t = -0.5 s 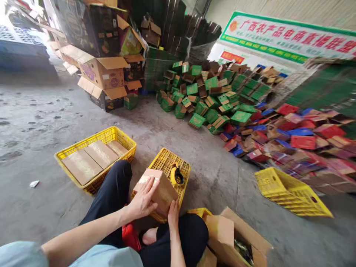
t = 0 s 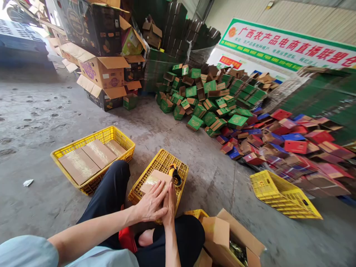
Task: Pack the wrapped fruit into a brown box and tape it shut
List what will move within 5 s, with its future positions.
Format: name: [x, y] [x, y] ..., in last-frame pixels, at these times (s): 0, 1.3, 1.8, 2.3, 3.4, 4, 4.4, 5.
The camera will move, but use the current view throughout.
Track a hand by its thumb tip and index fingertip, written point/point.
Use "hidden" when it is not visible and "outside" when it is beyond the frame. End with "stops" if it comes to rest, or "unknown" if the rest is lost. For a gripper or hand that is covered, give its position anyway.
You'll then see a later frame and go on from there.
small taped brown cardboard box: [156, 190] [168, 199] [171, 202] [165, 201] [159, 197] [159, 197] [159, 197] [163, 200]
left hand: [165, 209]/[170, 187] [168, 185]/[167, 173] [172, 179]/[171, 179] [169, 187]/[167, 179] [156, 215]/[162, 198] [157, 214]/[160, 199] stops

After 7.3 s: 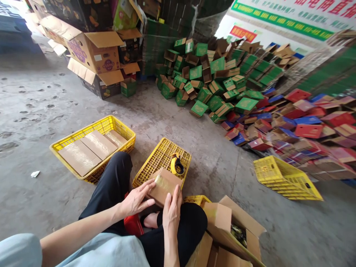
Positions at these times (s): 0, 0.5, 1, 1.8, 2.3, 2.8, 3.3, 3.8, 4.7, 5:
small taped brown cardboard box: [164, 188] [166, 188] [166, 188] [163, 189] [171, 195] [158, 184] [159, 185] [157, 185] [157, 183] [160, 183]
left hand: [153, 202]/[157, 182] [163, 194]/[163, 176] [167, 199]/[167, 178] [148, 180]/[150, 176] [151, 177]/[152, 184] [144, 172]/[141, 169] [147, 189]/[146, 173] [151, 198]/[158, 185] [156, 185]/[158, 178] [153, 182]/[153, 171]
right hand: [169, 194]/[177, 185] [169, 194]/[177, 185] [169, 194]/[177, 185] [175, 195]/[180, 185] [194, 204]/[194, 198] unknown

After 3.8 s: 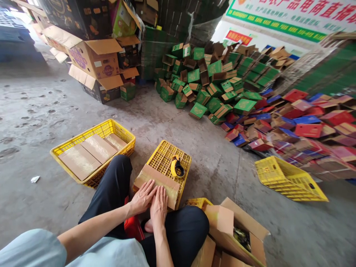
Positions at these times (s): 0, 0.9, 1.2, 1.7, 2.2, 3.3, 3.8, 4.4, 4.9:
left hand: [151, 201]/[158, 187] [155, 188]/[158, 181] [153, 184]/[153, 174] [151, 182]/[152, 173] [152, 181]/[153, 172] [160, 204]/[165, 187] [163, 205]/[171, 197] [151, 190]/[153, 178] [145, 187]/[147, 176]
right hand: [154, 197]/[156, 186] [158, 190]/[161, 182] [157, 190]/[162, 182] [158, 187]/[162, 181] [165, 187]/[169, 182] [166, 210]/[170, 199] [166, 209]/[170, 200] [169, 197]/[174, 190] [156, 195]/[163, 189]

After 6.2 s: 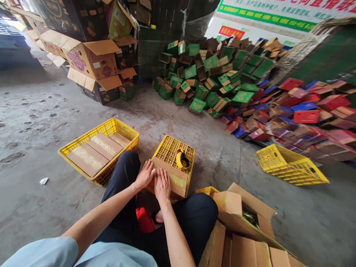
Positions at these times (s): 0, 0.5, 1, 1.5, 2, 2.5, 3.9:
left hand: [155, 170]/[156, 163] [166, 180]/[160, 167] [184, 199]/[184, 183] [183, 199]/[183, 183] [181, 198]/[183, 183] [182, 198]/[183, 182] [155, 168]/[154, 166]
right hand: [158, 178]/[158, 169] [183, 185]/[185, 181] [187, 180]/[182, 182] [186, 185]/[184, 181] [185, 193]/[183, 190] [186, 187]/[184, 188] [186, 184]/[182, 184]

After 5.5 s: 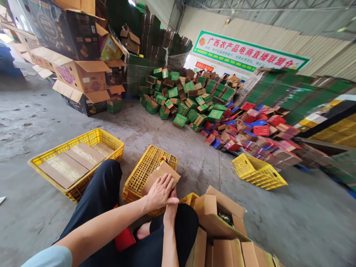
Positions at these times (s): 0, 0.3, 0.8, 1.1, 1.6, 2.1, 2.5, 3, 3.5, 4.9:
left hand: [179, 202]/[174, 180] [178, 202]/[174, 181] [167, 184]/[165, 171] [166, 186]/[166, 170] [165, 191]/[166, 174] [158, 186]/[161, 177] [156, 185]/[160, 178] [161, 188]/[159, 178] [157, 184]/[158, 177] [158, 196]/[164, 186]
right hand: [171, 189]/[169, 184] [171, 185]/[174, 179] [173, 185]/[175, 178] [173, 187]/[174, 179] [169, 185]/[170, 179] [166, 181]/[169, 176] [160, 177]/[160, 172] [158, 181]/[157, 172] [157, 179]/[157, 170] [162, 194]/[170, 184]

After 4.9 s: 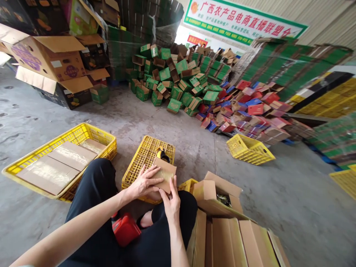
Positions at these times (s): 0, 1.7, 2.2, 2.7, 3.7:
small taped brown cardboard box: [159, 179] [160, 186] [156, 183] [147, 181] [150, 182]
right hand: [162, 189]/[170, 177] [170, 201]/[175, 192] [180, 198]/[182, 190] [170, 187]/[167, 180] [149, 192]/[150, 184]

